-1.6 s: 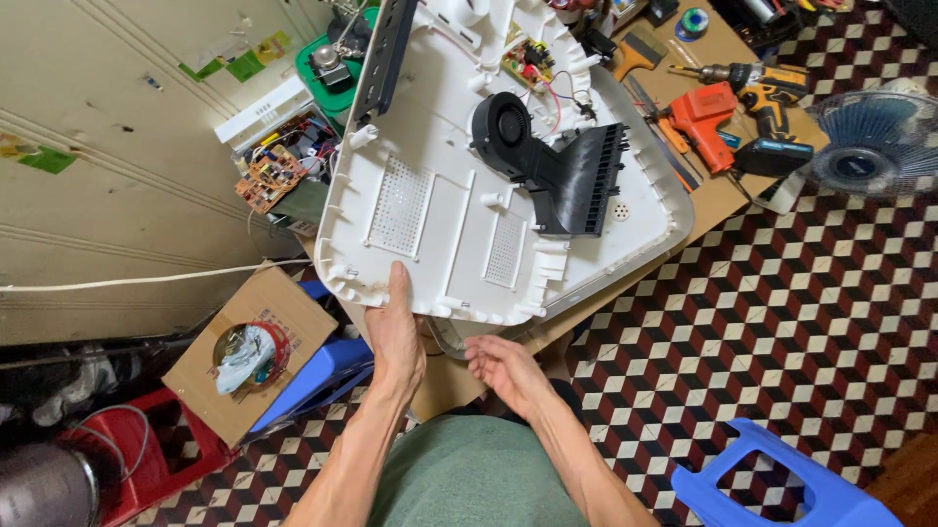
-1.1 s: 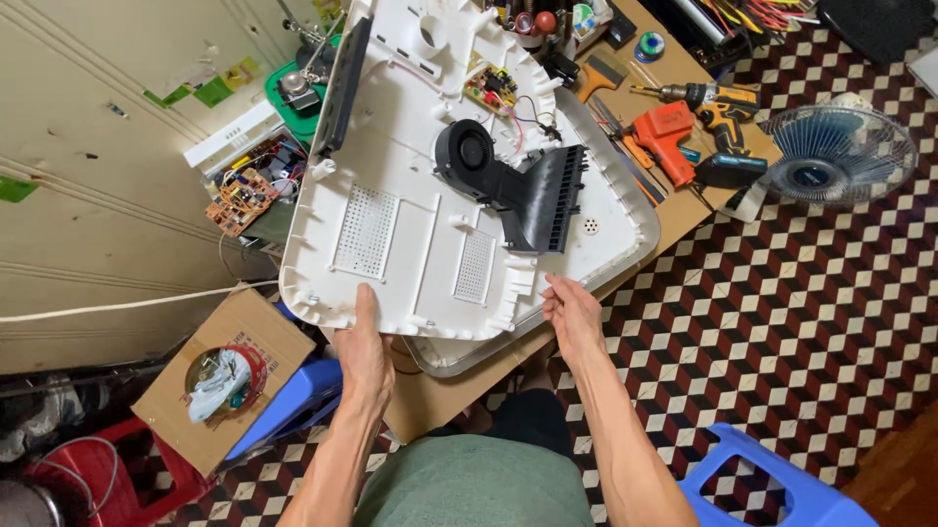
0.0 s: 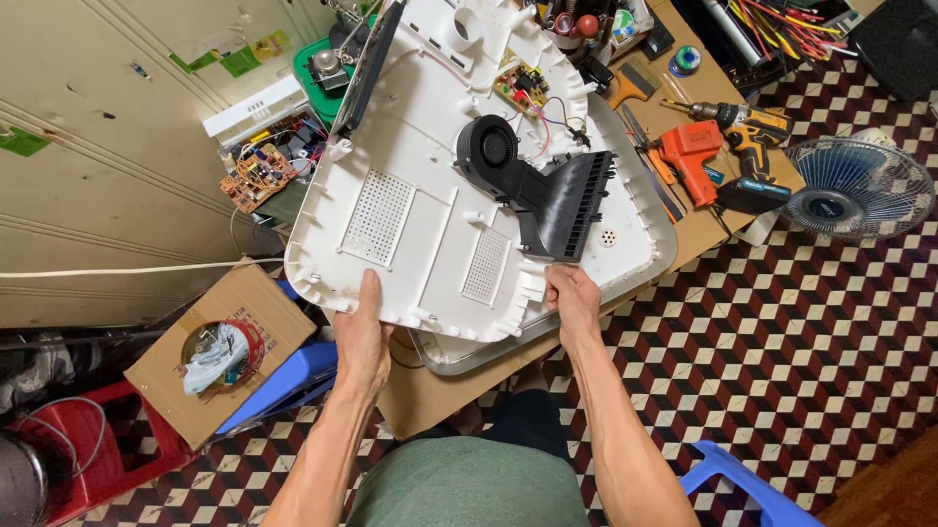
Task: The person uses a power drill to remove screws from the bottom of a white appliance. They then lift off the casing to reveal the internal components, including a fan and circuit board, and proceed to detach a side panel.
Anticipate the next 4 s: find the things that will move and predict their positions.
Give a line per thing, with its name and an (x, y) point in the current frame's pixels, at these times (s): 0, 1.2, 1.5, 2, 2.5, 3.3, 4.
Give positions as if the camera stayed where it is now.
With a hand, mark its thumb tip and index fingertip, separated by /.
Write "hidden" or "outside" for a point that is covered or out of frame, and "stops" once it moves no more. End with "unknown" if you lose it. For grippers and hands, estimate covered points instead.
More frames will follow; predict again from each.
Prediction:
left hand: (370, 277)/(376, 267) (369, 271)/(390, 270) (377, 284)/(413, 278) (392, 295)/(419, 289) (396, 293)/(421, 290) (357, 273)/(374, 262) (325, 272)/(342, 263)
right hand: (549, 271)/(548, 272) (466, 309)/(455, 317) (453, 306)/(437, 313) (448, 315)/(430, 310) (445, 317)/(432, 313) (436, 328)/(436, 318) (382, 288)/(387, 283)

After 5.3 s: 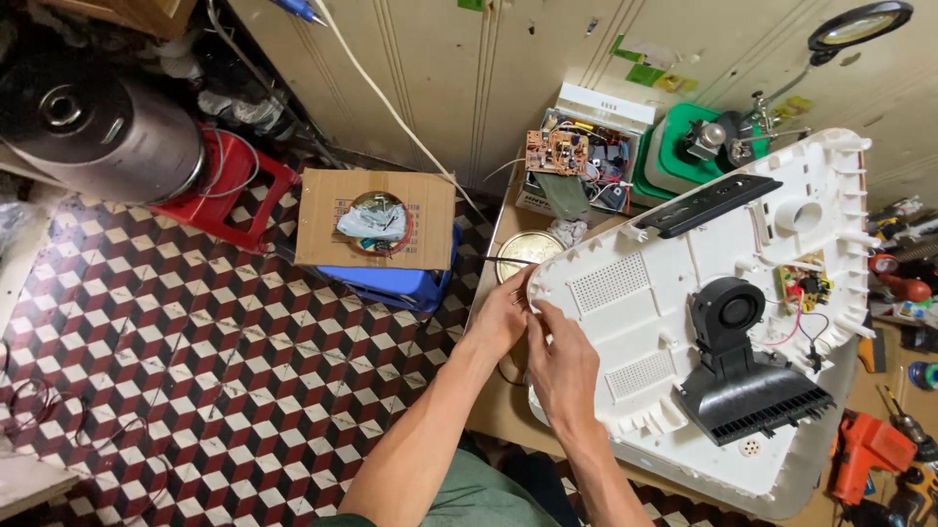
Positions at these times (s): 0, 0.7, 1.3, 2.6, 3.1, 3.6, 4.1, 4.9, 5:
white appliance casing with black fan and circuit board: (706, 293) (721, 271) (823, 301) (839, 304) (804, 326) (757, 309) (739, 305) (722, 316) (714, 316)
left hand: (523, 275)/(536, 265) (523, 278)/(537, 282) (545, 254)/(548, 270) (564, 265)/(561, 261) (693, 296)/(708, 303) (661, 247)/(672, 272) (638, 232)/(647, 253) (604, 271)/(614, 267) (594, 277)/(609, 274)
right hand: (533, 321)/(537, 302) (572, 286)/(583, 292) (644, 369)/(648, 366) (637, 363)/(643, 367) (612, 349)/(619, 355) (671, 326)/(709, 312) (624, 295)/(670, 269) (585, 278)/(586, 312) (575, 289)/(578, 318)

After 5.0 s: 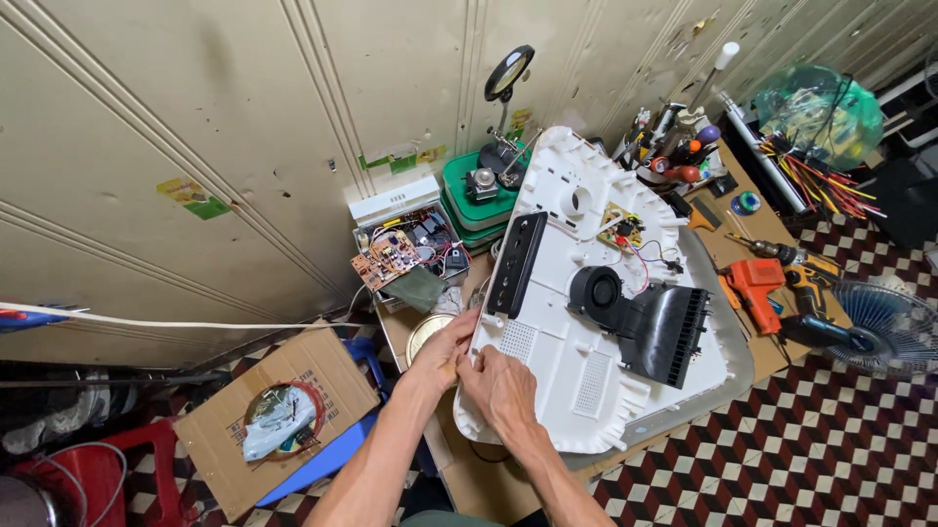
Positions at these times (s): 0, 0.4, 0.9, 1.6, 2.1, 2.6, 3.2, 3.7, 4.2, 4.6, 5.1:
white appliance casing with black fan and circuit board: (575, 288) (573, 290) (576, 289) (572, 291) (571, 291) (573, 299) (580, 297) (573, 295) (538, 289) (527, 303) (538, 296)
left hand: (476, 322)/(485, 307) (449, 349)/(454, 342) (458, 315)/(460, 326) (498, 206)/(513, 218) (503, 205)/(517, 210) (506, 233)/(508, 219) (440, 357)/(441, 353) (478, 302)/(475, 318) (450, 437)/(432, 437) (531, 446)/(522, 441) (546, 435)/(517, 421)
right hand: (463, 357)/(485, 374) (465, 371)/(483, 385) (471, 365)/(487, 379) (531, 214)/(522, 220) (531, 214)/(519, 220) (525, 220)/(530, 226) (537, 216)/(541, 218) (561, 208)/(553, 214) (694, 195)/(678, 203) (647, 193)/(631, 209) (663, 199)/(643, 212)

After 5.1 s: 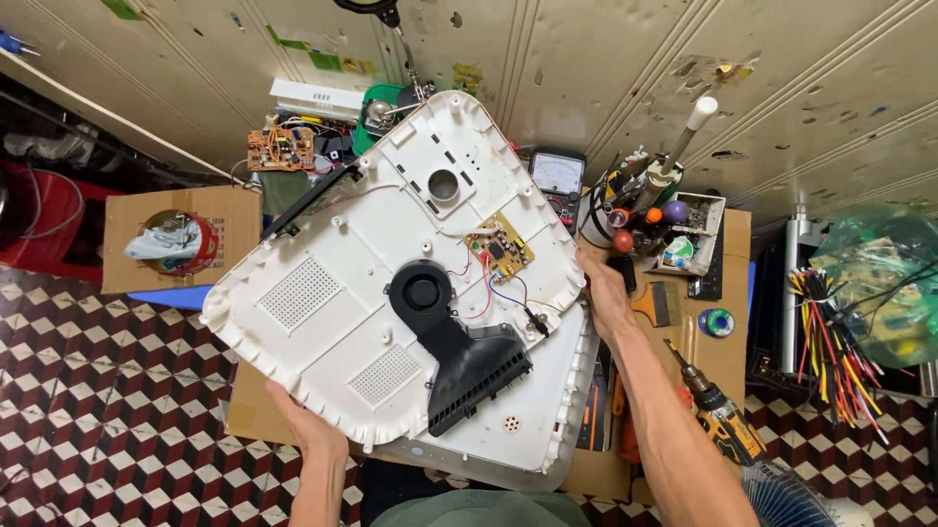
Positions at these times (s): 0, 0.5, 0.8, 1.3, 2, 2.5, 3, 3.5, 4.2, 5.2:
white appliance casing with black fan and circuit board: (396, 271) (397, 269) (408, 273) (415, 271) (421, 275) (424, 269) (415, 270) (411, 271) (412, 272) (405, 261)
left hand: (268, 384)/(288, 361) (266, 387)/(294, 367) (285, 387)/(310, 367) (295, 389)/(320, 371) (296, 391)/(316, 373) (298, 389)/(327, 372) (297, 383)/(324, 363) (295, 387)/(320, 370) (293, 383)/(323, 369) (291, 371)/(316, 361)
right hand: (581, 253)/(564, 256) (595, 257)/(569, 249) (588, 271)/(571, 249) (595, 265)/(580, 249) (596, 273)/(587, 253) (595, 272)/(584, 251) (603, 274)/(588, 251) (596, 271)/(585, 252) (610, 268)/(583, 255) (546, 328)/(535, 313)

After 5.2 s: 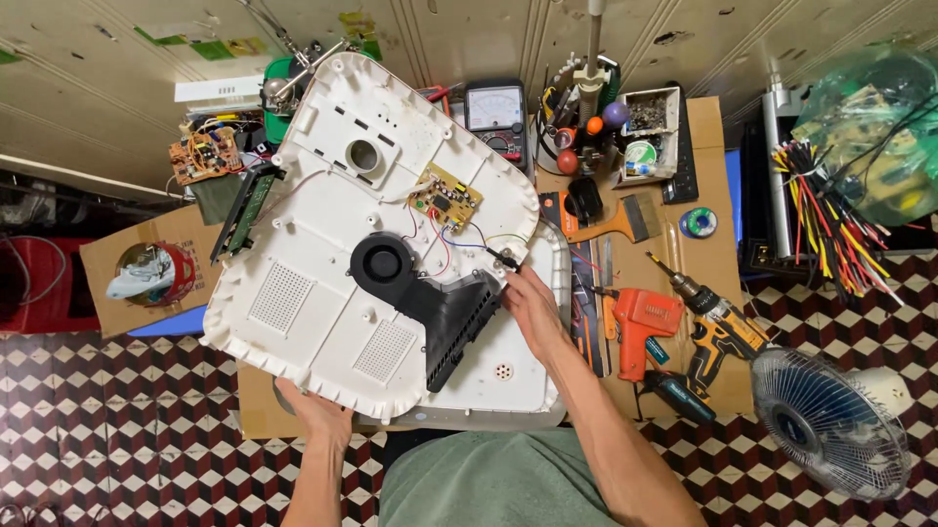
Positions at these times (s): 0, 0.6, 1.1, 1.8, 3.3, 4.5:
white appliance casing with black fan and circuit board: (363, 242) (364, 246) (366, 249) (374, 242) (381, 235) (382, 226)
left hand: (275, 378)/(305, 361) (275, 381)/(308, 361) (275, 388)/(306, 362) (279, 384)/(314, 361) (281, 377)/(335, 364) (277, 375)/(334, 364)
right hand: (514, 274)/(505, 260) (500, 268)/(496, 257) (533, 251)/(503, 258) (512, 295)/(498, 292) (449, 404)/(468, 373) (431, 412)/(442, 392)

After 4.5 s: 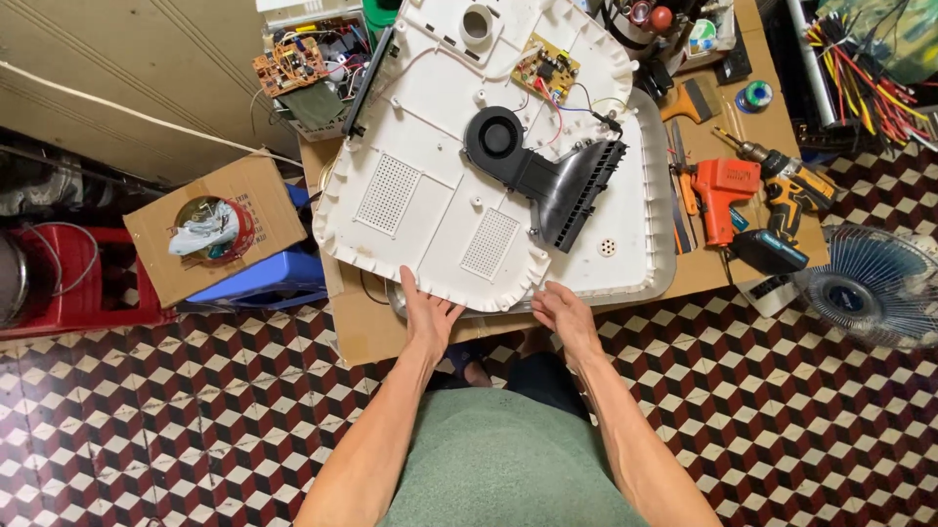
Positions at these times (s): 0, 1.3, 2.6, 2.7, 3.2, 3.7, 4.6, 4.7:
left hand: (401, 268)/(435, 272) (522, 202)/(511, 187) (527, 162)/(487, 139) (527, 160)/(496, 153) (540, 132)/(526, 124) (521, 189)/(511, 183) (536, 224)/(518, 213) (503, 244)/(485, 230)
right hand: (548, 294)/(548, 283) (626, 237)/(613, 231) (641, 187)/(624, 189) (642, 185)/(625, 188) (647, 184)/(628, 189) (744, 169)/(725, 174) (713, 154)/(701, 147) (703, 148)/(692, 139)

